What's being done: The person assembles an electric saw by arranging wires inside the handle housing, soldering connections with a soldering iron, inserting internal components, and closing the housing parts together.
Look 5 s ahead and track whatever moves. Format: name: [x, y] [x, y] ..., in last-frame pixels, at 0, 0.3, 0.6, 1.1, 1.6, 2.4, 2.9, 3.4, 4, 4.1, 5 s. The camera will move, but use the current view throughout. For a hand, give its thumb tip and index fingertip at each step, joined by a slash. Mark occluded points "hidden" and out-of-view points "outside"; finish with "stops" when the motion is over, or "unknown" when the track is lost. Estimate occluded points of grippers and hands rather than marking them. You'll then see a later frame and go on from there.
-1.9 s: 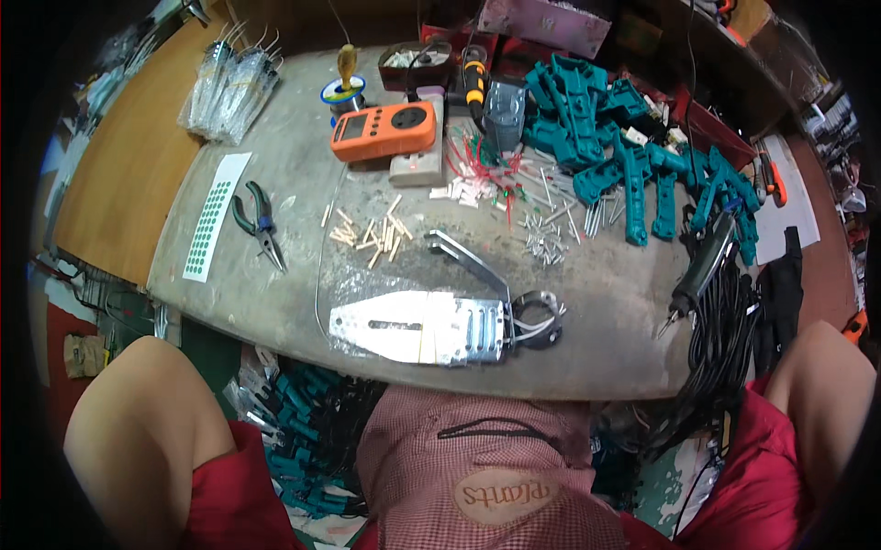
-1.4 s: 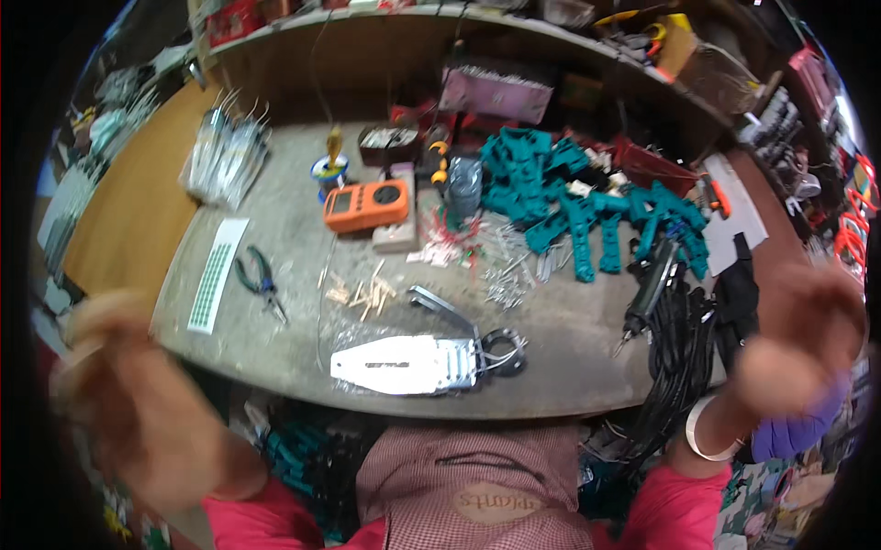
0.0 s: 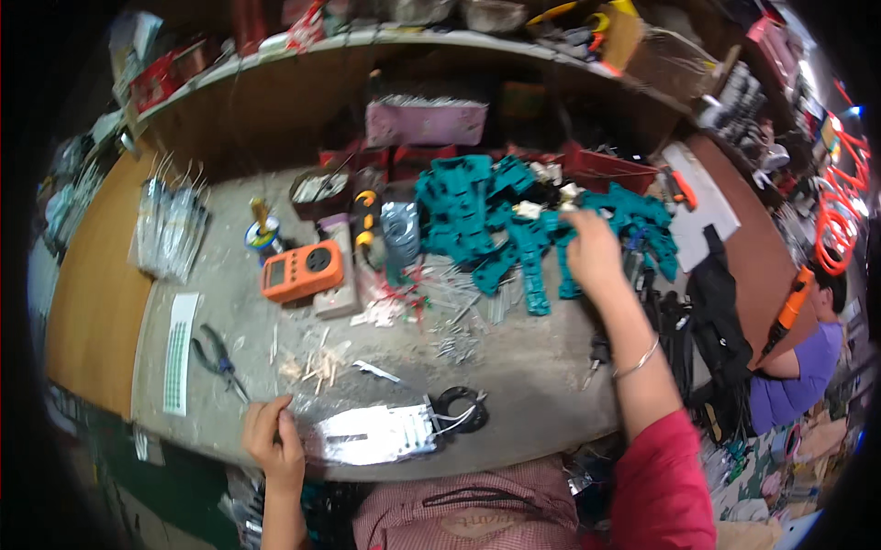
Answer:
teal plastic handle housing: [606, 209] [590, 209] [558, 190] [313, 313] [361, 295] [495, 345] [511, 306] [480, 323] [549, 391] [532, 394] [506, 404]
long silver screw: hidden hidden hidden hidden hidden hidden [518, 349] [406, 399] [491, 435] [471, 439] [480, 434]
left hand: [282, 413]/[285, 403] [277, 410]/[284, 399] [340, 419]/[309, 372] [263, 390]/[287, 343] [352, 392]/[337, 356] [427, 410]/[409, 369] [458, 403]/[444, 354] [470, 399]/[441, 335] [451, 445]/[453, 393] [442, 442]/[446, 386] [467, 447]/[481, 379]
right hand: [571, 243]/[561, 221] [584, 215]/[571, 198] [613, 195]/[623, 172] [479, 310]/[474, 303] [485, 297]/[484, 279] [483, 376]/[480, 349] [521, 334]/[556, 296] [530, 360]/[505, 318] [554, 407]/[537, 374] [536, 413]/[519, 379] [569, 362]/[586, 320]

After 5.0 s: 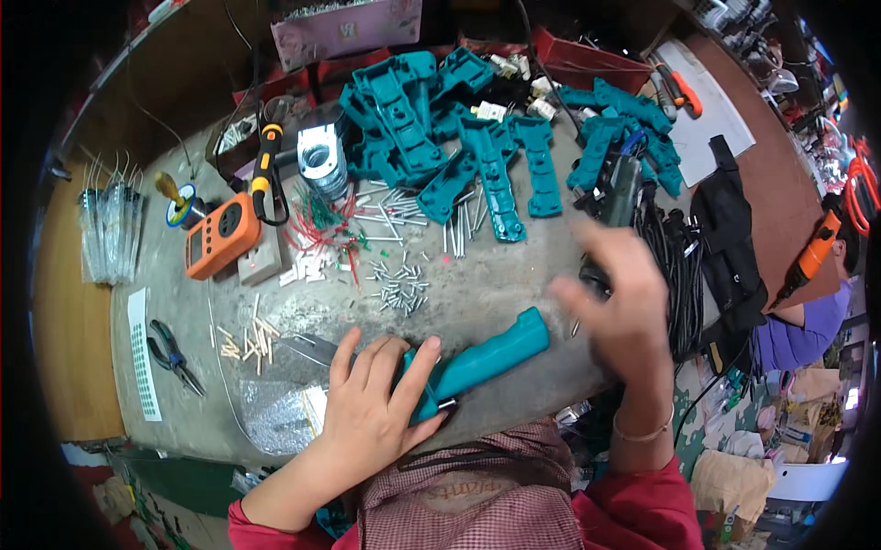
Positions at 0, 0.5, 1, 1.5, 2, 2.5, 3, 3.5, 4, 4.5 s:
teal plastic handle housing: [475, 364] [483, 359] [475, 364] [471, 368] [476, 370] [443, 380] [452, 379] [456, 373] [463, 366] [465, 364]
metal blade assembly with bracket: [330, 406] [333, 414] [330, 416] [331, 405] [330, 406] [321, 418] [318, 418] [323, 416] stops
dark green electric screwdriver: [615, 217] [635, 208] [697, 218] [595, 296] [579, 298] [584, 289] [596, 280] [594, 270] [634, 292] [627, 320]
long silver screw: [446, 404] [459, 395] [458, 398] [458, 395] [462, 399] [454, 401] [466, 400] [470, 393] [472, 390] [494, 372]
left hand: [437, 415]/[436, 340] [446, 407]/[447, 333] [447, 410]/[445, 333] [442, 407]/[441, 319] [446, 410]/[448, 325] [403, 438]/[354, 379] [425, 431]/[384, 372] [422, 428]/[381, 377] [422, 430]/[383, 376] [418, 426]/[376, 369]
right hand: [552, 307]/[572, 250] [626, 236]/[661, 180] [801, 190]/[685, 94] [663, 252]/[622, 234] [644, 253]/[600, 244] [645, 254]/[601, 244] [643, 244]/[604, 234] [641, 223]/[604, 219] [695, 256]/[654, 233] [693, 297]/[655, 271]

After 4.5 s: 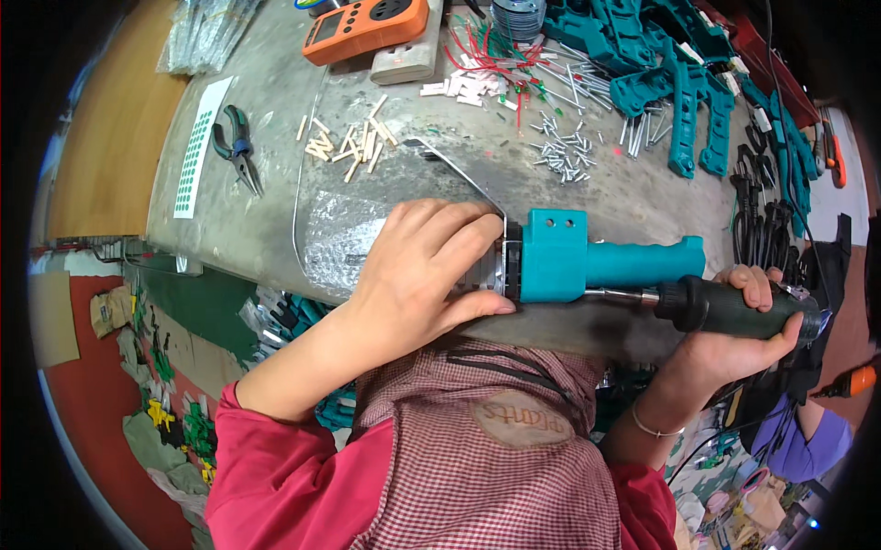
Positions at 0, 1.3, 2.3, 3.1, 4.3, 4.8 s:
teal plastic handle housing: [599, 261] [599, 259] [612, 281] [591, 295] [592, 246] [585, 240]
metal blade assembly with bracket: [416, 254] [413, 258] [403, 262] [407, 255] [419, 232] [418, 236]
dark green electric screwdriver: [732, 308] [720, 305] [794, 257] stops
red-wired indicator light: hidden hidden hidden [517, 80] [621, 248] [555, 273]
green-wired indicator light: hidden hidden hidden hidden [666, 289] [611, 276]
left hand: [507, 312]/[495, 223] [513, 319]/[501, 223] [458, 321]/[505, 227] [470, 312]/[513, 228] [474, 279]/[516, 184] [480, 269]/[512, 190]
right hand: [797, 321]/[781, 276] [785, 313]/[765, 275] [806, 275]/[822, 249] [528, 85]/[522, 61] [595, 300]/[595, 278] [574, 294]/[568, 272]

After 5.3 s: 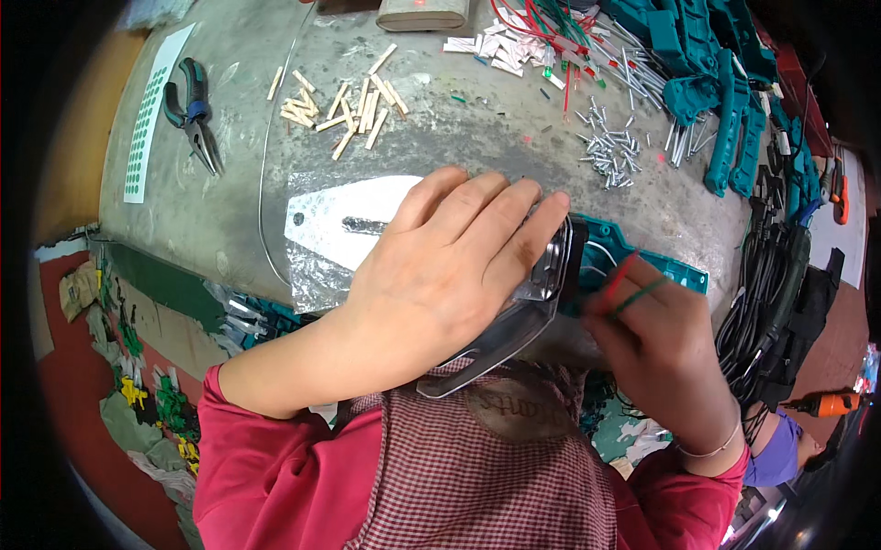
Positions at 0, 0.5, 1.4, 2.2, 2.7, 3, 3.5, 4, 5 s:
teal plastic handle housing: [628, 261] [633, 265] [630, 263] [639, 254] [684, 349] [678, 367] [673, 409] [654, 259] [623, 265]
metal blade assembly with bracket: [434, 238] [432, 234] [433, 235] [432, 229] [666, 455] [641, 442] [555, 496] [441, 260] [428, 262]
red-wired indicator light: [615, 280] [800, 305] [652, 313] [646, 279] [637, 471] [640, 471] [701, 412] [638, 254] [612, 294]
green-wired indicator light: [639, 294] [629, 294] [612, 294] [603, 288] [609, 460] hidden hidden hidden [593, 290]
left hand: [498, 271]/[556, 197] [502, 269]/[564, 189] [499, 269]/[554, 193] [490, 285]/[562, 184] [609, 410]/[731, 290] [585, 379]/[712, 309] [591, 425]/[677, 348] [598, 309]/[634, 219] [613, 250]/[604, 240]
right hand: [598, 321]/[598, 301] [788, 295]/[783, 285] [595, 318]/[601, 311] [686, 383]/[653, 382] [816, 401]/[762, 423] [811, 434]/[751, 448] [789, 474]/[730, 481] [725, 268]/[695, 223] [594, 309]/[605, 309]

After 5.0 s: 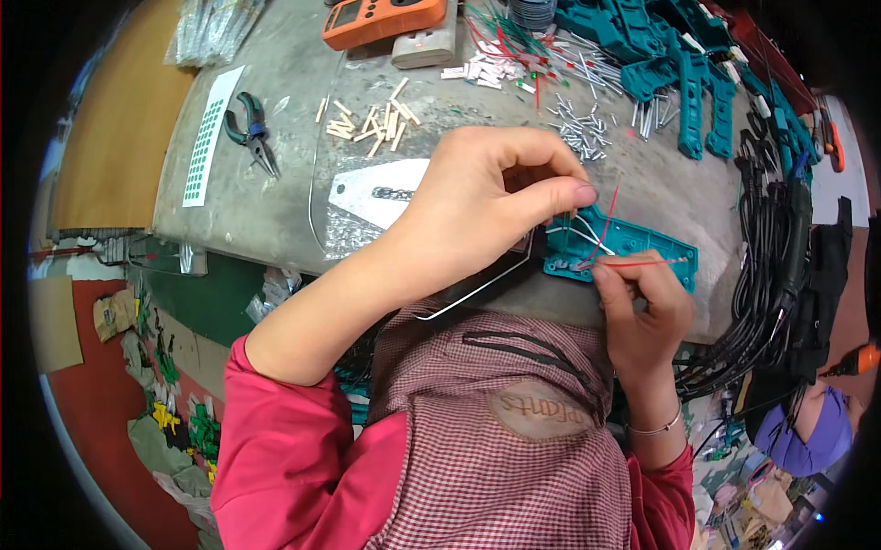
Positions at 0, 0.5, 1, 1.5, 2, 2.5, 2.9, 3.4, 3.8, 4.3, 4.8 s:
red-wired indicator light: [603, 247] [605, 249] [592, 258] [597, 273] [602, 293] [602, 293] [602, 293] [602, 293] [602, 293] [602, 293] hidden
green-wired indicator light: [571, 227] [591, 236] [566, 284] [569, 295] [572, 310] [572, 310] [572, 310] [572, 310] [572, 310] [572, 310] hidden
left hand: [582, 194]/[578, 193] [602, 213]/[593, 208] [598, 201]/[585, 172] [631, 259]/[675, 222] [598, 264]/[614, 248] [577, 243]/[579, 229] [547, 232]/[540, 223] [528, 222]/[530, 213] [588, 238]/[594, 225] [610, 241]/[608, 226] [537, 227]/[562, 214]
right hand: [594, 270]/[604, 269] [558, 269]/[578, 258] [567, 320]/[553, 301] [578, 265]/[587, 243] [630, 273]/[630, 267] [653, 248]/[653, 242] [563, 254]/[574, 245] [575, 261]/[591, 245] [639, 290]/[629, 283] [643, 246]/[647, 233] [572, 211]/[558, 230]

